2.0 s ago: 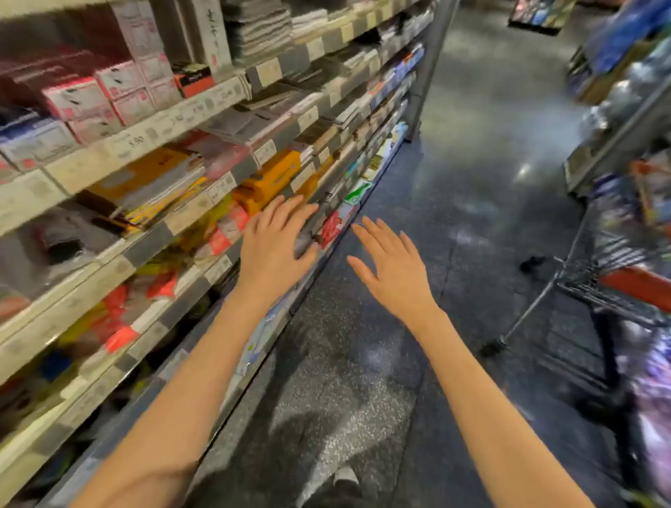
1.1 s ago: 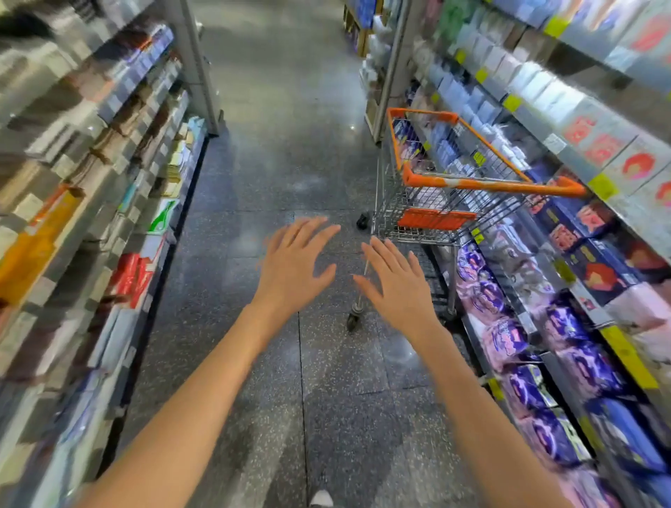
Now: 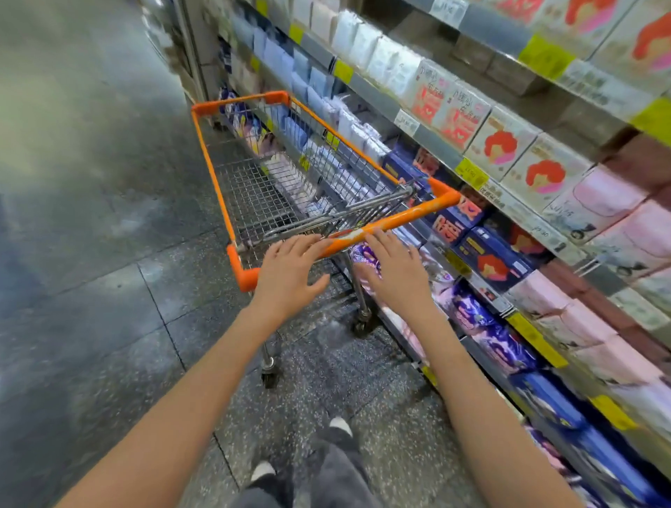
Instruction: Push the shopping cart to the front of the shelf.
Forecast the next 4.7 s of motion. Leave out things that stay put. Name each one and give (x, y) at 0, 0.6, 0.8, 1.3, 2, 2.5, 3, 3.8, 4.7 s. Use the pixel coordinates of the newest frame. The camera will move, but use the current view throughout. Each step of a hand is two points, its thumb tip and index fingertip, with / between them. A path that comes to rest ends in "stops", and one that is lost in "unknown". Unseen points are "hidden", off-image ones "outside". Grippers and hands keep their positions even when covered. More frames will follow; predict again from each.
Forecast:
wire shopping cart with orange trim: (299, 189) (295, 189) (295, 189) (280, 205) (215, 279) (167, 397) outside hidden hidden
left hand: (328, 273)/(330, 237) (335, 247)/(317, 251) (332, 247)/(315, 249) (284, 283)/(270, 271) (152, 482)/(158, 419) outside outside unknown
right hand: (359, 261)/(368, 229) (368, 226)/(374, 222) (364, 228)/(373, 226) (325, 271)/(339, 262) (238, 432)/(264, 400) outside outside unknown

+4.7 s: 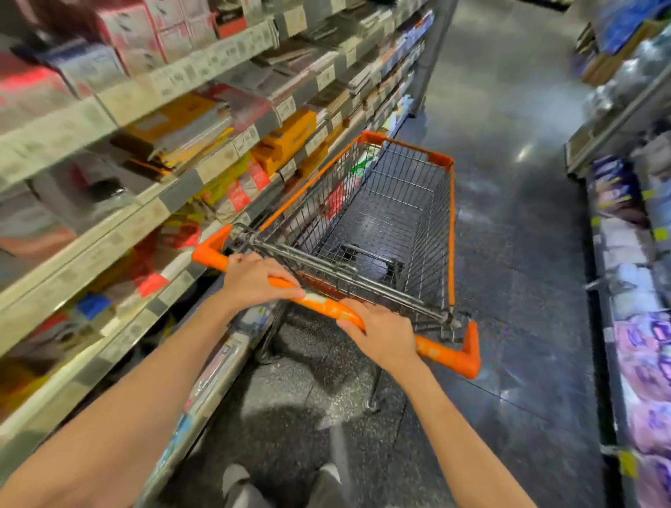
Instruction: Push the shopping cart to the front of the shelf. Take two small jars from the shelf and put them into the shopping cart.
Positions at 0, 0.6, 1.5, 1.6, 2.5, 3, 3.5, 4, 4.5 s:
wire shopping cart with orange trim: (367, 230) (331, 230) (270, 202) (270, 202) hidden hidden hidden hidden hidden
left hand: (307, 291)/(299, 289) (285, 288)/(289, 266) (131, 190)/(133, 130) (107, 159)/(105, 91) outside unknown
right hand: (337, 318)/(339, 296) (313, 309)/(317, 287) (136, 155)/(132, 110) (111, 124)/(105, 76) outside unknown

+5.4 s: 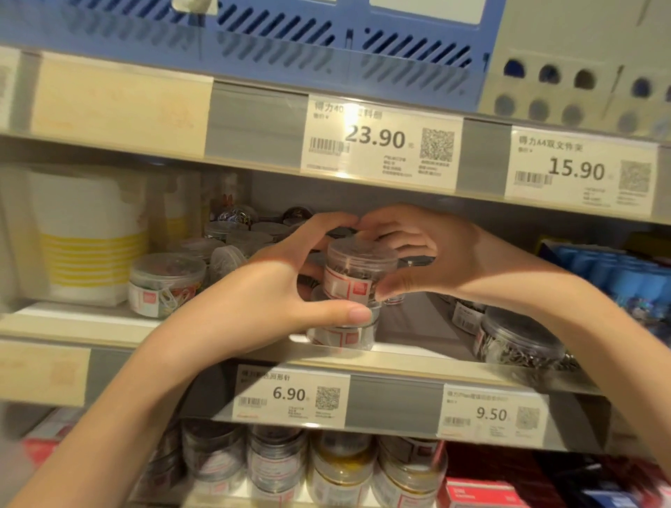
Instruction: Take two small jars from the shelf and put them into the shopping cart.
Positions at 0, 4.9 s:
right hand: (377, 300)/(353, 233) (405, 335)/(389, 273)

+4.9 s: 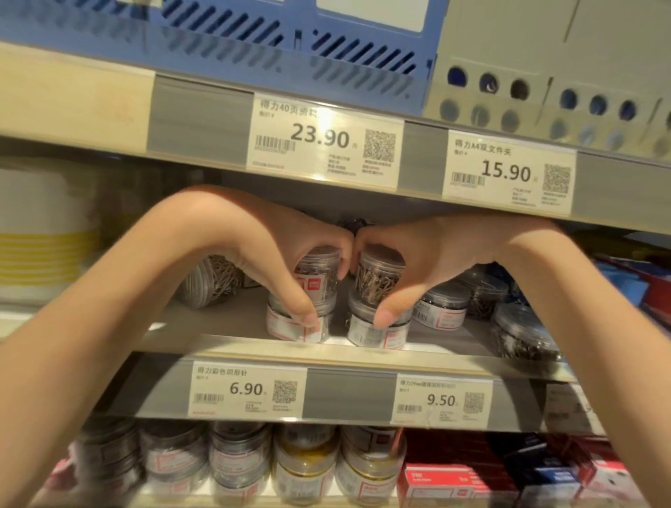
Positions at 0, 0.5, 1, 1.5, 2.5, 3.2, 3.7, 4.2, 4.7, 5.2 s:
small clear jar of paper clips: hidden hidden (290, 324) (329, 321) outside outside hidden hidden hidden hidden
small clear jar of paper clips: hidden hidden (307, 276) (321, 280) outside outside outside outside outside outside
small clear jar of paper clips: (380, 274) (370, 279) (383, 304) (517, 443) outside outside outside outside outside outside
small clear jar of paper clips: (377, 324) (376, 325) (367, 320) (391, 314) outside outside hidden hidden hidden hidden
right hand: (361, 327)/(350, 269) (368, 338)/(355, 285) (370, 326)/(368, 250) (390, 356)/(409, 253) outside outside outside outside outside outside

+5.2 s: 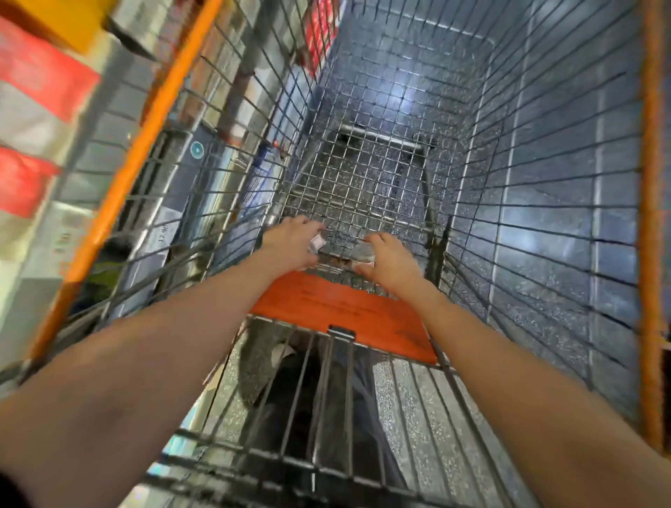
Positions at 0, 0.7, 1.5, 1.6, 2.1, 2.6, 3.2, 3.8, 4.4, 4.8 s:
small clear jar of paper clips: (317, 243) (298, 267) (298, 267) (298, 267) hidden hidden hidden hidden hidden hidden
small clear jar of paper clips: (363, 253) (414, 290) (414, 290) (414, 290) hidden hidden hidden hidden hidden hidden
left hand: (315, 258)/(322, 224) (262, 212)/(289, 146) unknown
right hand: (354, 266)/(366, 234) (321, 226)/(345, 154) unknown

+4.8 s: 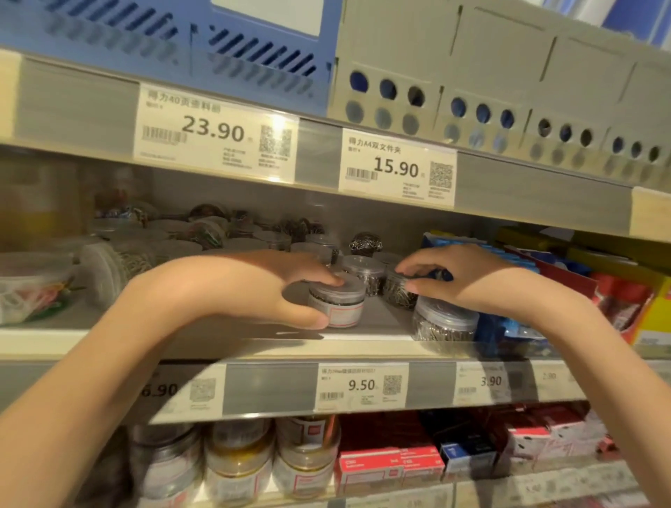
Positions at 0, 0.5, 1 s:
small clear jar with white and red label: (337, 302) (272, 302) (244, 303)
small clear jar of metal clips: (402, 287) (394, 293) (353, 300)
left hand: (332, 317)/(351, 276) (267, 315)/(280, 275) (238, 316)/(259, 271)
right hand: (401, 281)/(388, 270) (380, 289)/(367, 276) (345, 309)/(321, 282)

